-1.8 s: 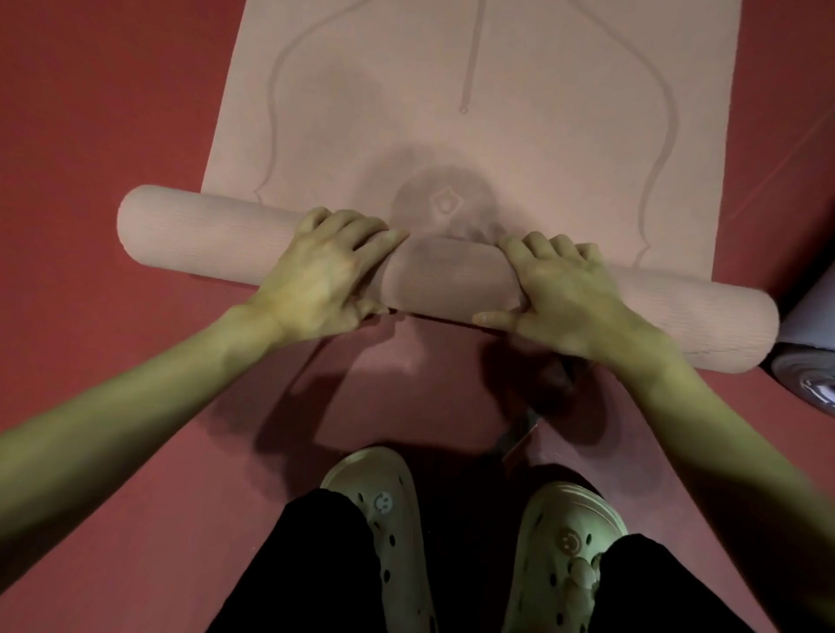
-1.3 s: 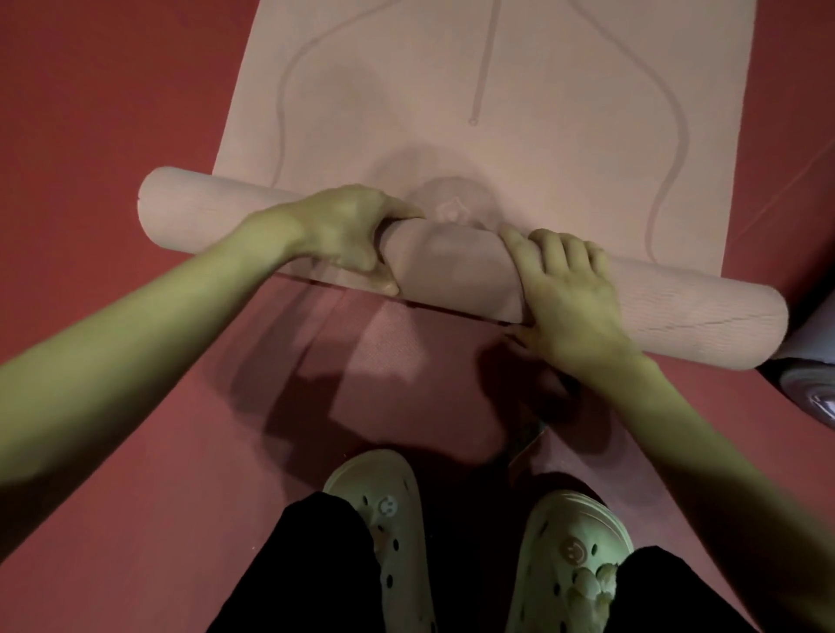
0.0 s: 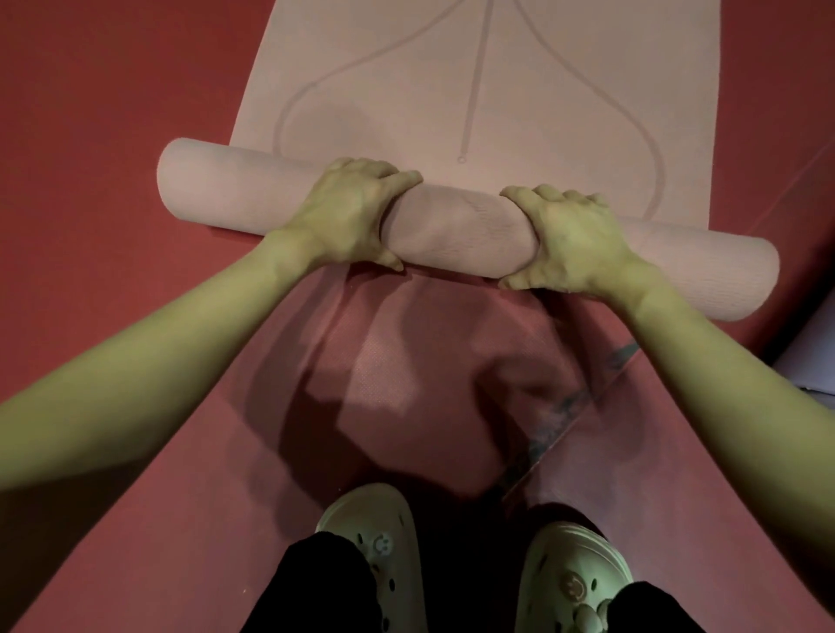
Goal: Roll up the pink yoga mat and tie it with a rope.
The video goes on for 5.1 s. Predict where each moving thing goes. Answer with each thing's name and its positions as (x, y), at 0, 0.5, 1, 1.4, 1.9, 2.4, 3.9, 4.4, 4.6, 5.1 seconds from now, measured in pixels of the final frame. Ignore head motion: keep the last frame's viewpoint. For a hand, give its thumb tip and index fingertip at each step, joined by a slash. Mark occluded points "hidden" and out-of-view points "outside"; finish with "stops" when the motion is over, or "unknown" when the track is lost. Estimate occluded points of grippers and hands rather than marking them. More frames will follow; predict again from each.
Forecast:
pink yoga mat: (463, 219) (451, 307) (456, 282) (459, 262) (465, 239) (470, 208) (457, 272) (464, 249) (463, 238) (466, 208)
left hand: (400, 280)/(410, 185) (399, 379)/(403, 283) (402, 360)/(414, 271) (419, 327)/(413, 225) (430, 288)/(422, 191) (430, 262)/(430, 155) (415, 344)/(419, 236) (407, 319)/(415, 207) (413, 305)/(426, 201) (408, 288)/(424, 161)
right hand: (502, 293)/(506, 200) (497, 394)/(484, 293) (504, 363)/(503, 259) (502, 335)/(494, 248) (511, 320)/(512, 206) (530, 298)/(538, 182) (525, 355)/(540, 250) (523, 330)/(526, 215) (525, 326)/(540, 216) (515, 293)/(530, 171)

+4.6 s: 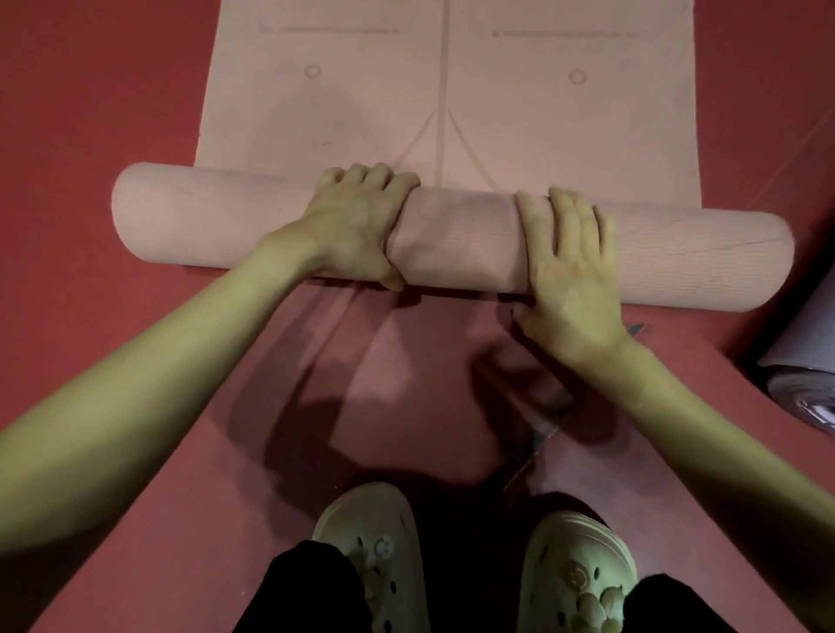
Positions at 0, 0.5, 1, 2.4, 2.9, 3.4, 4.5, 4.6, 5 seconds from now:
pink yoga mat: (454, 224) (457, 193) (450, 252) (460, 225) (463, 186) (467, 218) (474, 238) (475, 231) (473, 213)
left hand: (404, 296)/(414, 186) (399, 279)/(410, 145) (394, 326)/(403, 211) (439, 214)/(426, 170) (445, 196)/(417, 143) (447, 217)/(414, 184) (445, 223)/(420, 201) (446, 198)/(419, 197) (454, 176)/(423, 180)
right hand: (520, 314)/(533, 199) (509, 280)/(522, 151) (507, 333)/(503, 216) (506, 282)/(542, 187) (513, 292)/(544, 149) (517, 308)/(532, 193) (536, 214)/(535, 202) (538, 201)/(539, 193) (506, 312)/(540, 179)

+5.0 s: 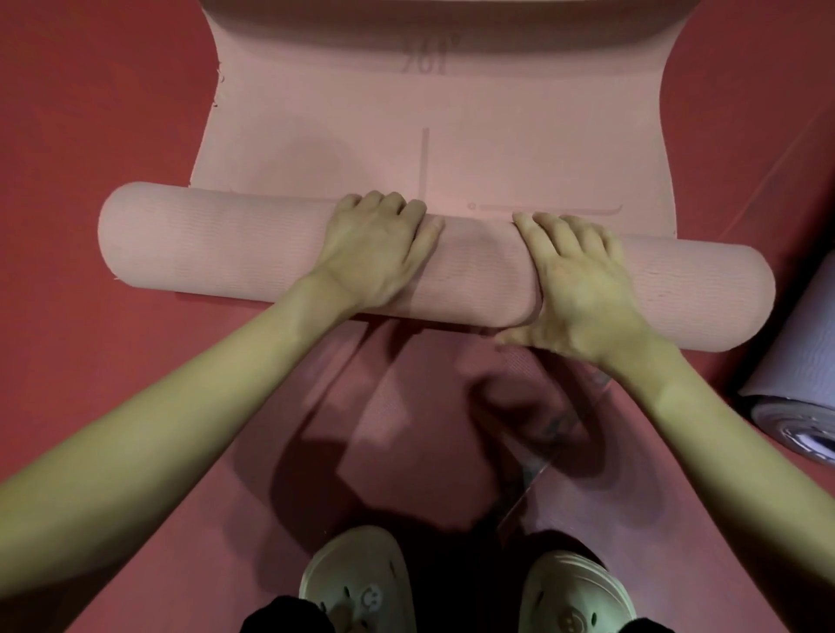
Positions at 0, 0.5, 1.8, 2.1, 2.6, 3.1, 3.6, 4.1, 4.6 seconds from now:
pink yoga mat: (457, 255) (460, 269) (460, 265) (461, 248) (452, 231) (449, 344) (460, 334) (460, 308) (470, 358)
left hand: (437, 221)/(408, 223) (425, 246)/(401, 245) (439, 274)/(409, 230) (450, 259)/(408, 193) (426, 292)/(409, 185) (419, 409)/(405, 292) (445, 348)/(436, 262) (448, 290)/(438, 230) (454, 351)/(453, 288)
right hand: (492, 349)/(520, 221) (506, 361)/(512, 246) (514, 276)/(526, 232) (509, 336)/(534, 215) (524, 319)/(524, 192) (527, 442)/(523, 303) (512, 406)/(505, 276) (491, 374)/(510, 265) (494, 434)/(516, 316)

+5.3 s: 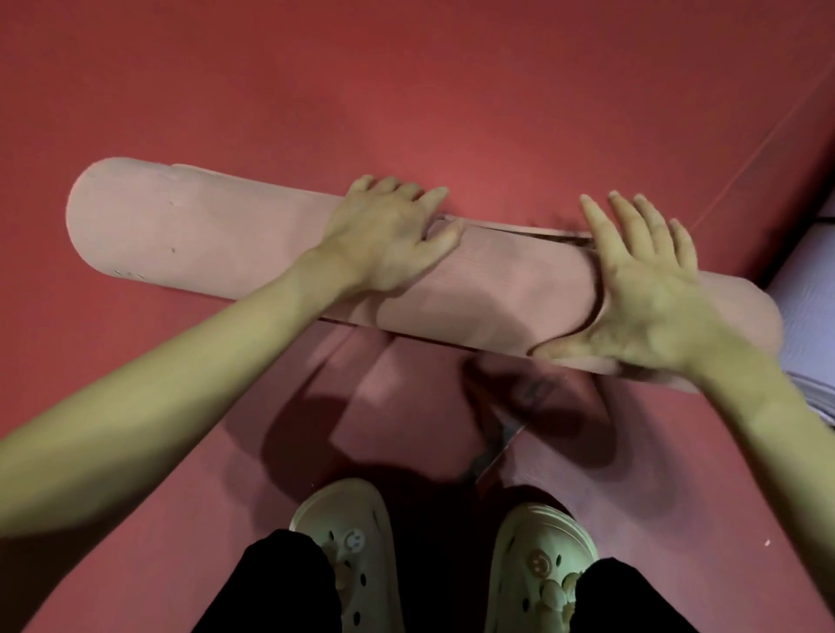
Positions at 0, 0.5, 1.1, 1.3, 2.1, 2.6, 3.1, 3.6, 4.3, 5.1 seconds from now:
pink yoga mat: (450, 281) (448, 277) (443, 294) (435, 304) (686, 418) outside outside outside outside outside
left hand: (459, 228)/(439, 189) (466, 221)/(457, 187) (487, 260)/(424, 234) (554, 358)/(548, 252) (750, 475)/outside outside outside outside outside outside
right hand: (533, 365)/(584, 199) (557, 350)/(553, 212) (644, 390)/(658, 258) (642, 407)/(666, 279) outside unknown

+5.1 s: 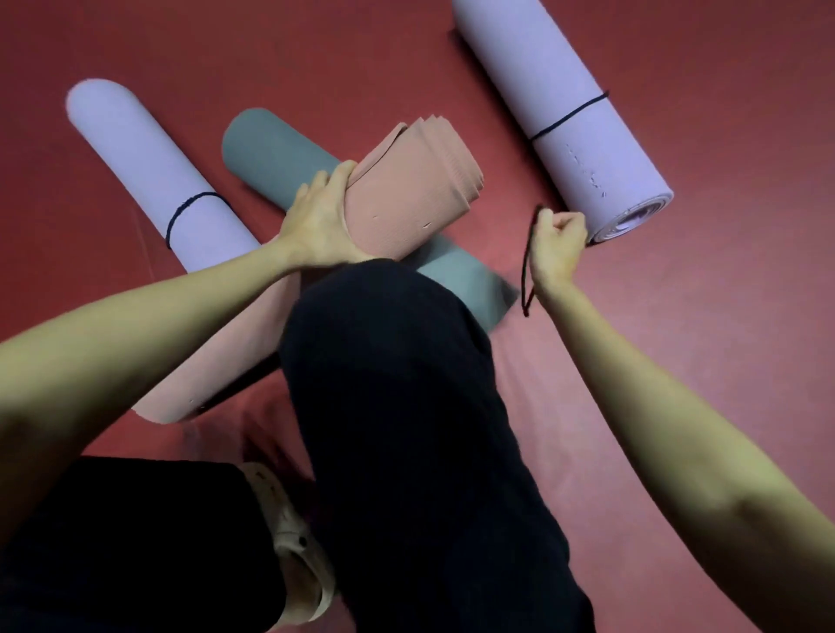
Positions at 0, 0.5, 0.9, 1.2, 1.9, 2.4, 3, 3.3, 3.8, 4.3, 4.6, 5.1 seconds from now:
pink yoga mat: (333, 255) (245, 214) (116, 214) (44, 269) outside (30, 327) outside (28, 326) (5, 330) outside outside outside
black rope loop: (527, 264) (268, 140) hidden hidden hidden hidden hidden hidden hidden hidden hidden hidden
left hand: (389, 268)/(355, 169) (268, 214)/(149, 24) (112, 259)/outside outside outside outside unknown
right hand: (539, 212)/(544, 222) outside unknown

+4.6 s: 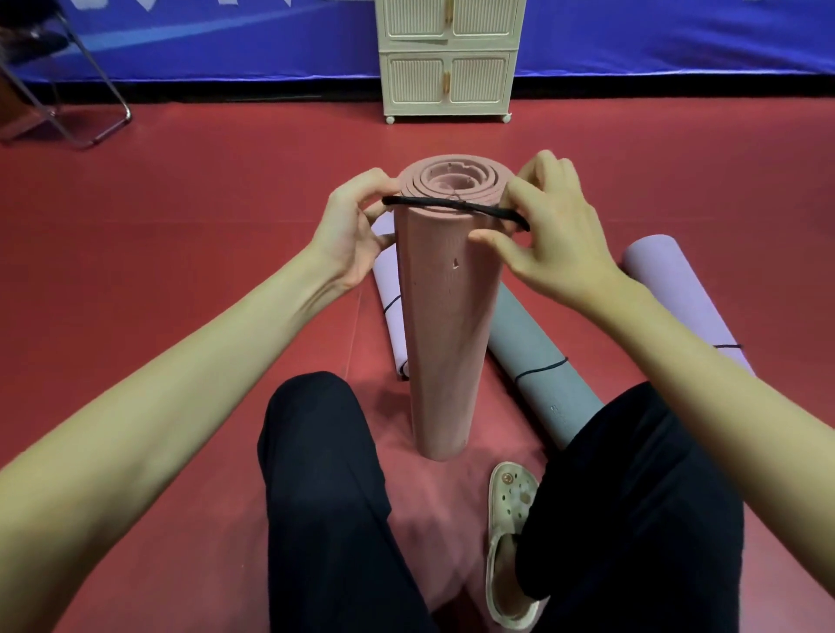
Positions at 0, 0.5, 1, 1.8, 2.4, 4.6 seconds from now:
pink yoga mat: (447, 311) (453, 310) (456, 310) (456, 310) (456, 310) outside
black rope loop: (455, 205) (457, 242) (458, 273) (453, 304) (454, 341) outside
left hand: (404, 195)/(385, 201) (412, 238)/(399, 220) (402, 235)/(392, 260) (386, 295)/(392, 314) (397, 321)/(393, 337) outside
right hand: (471, 231)/(512, 221) (499, 243)/(515, 237) (521, 249)/(524, 256) (515, 306)/(516, 309) (508, 331)/(510, 336) outside

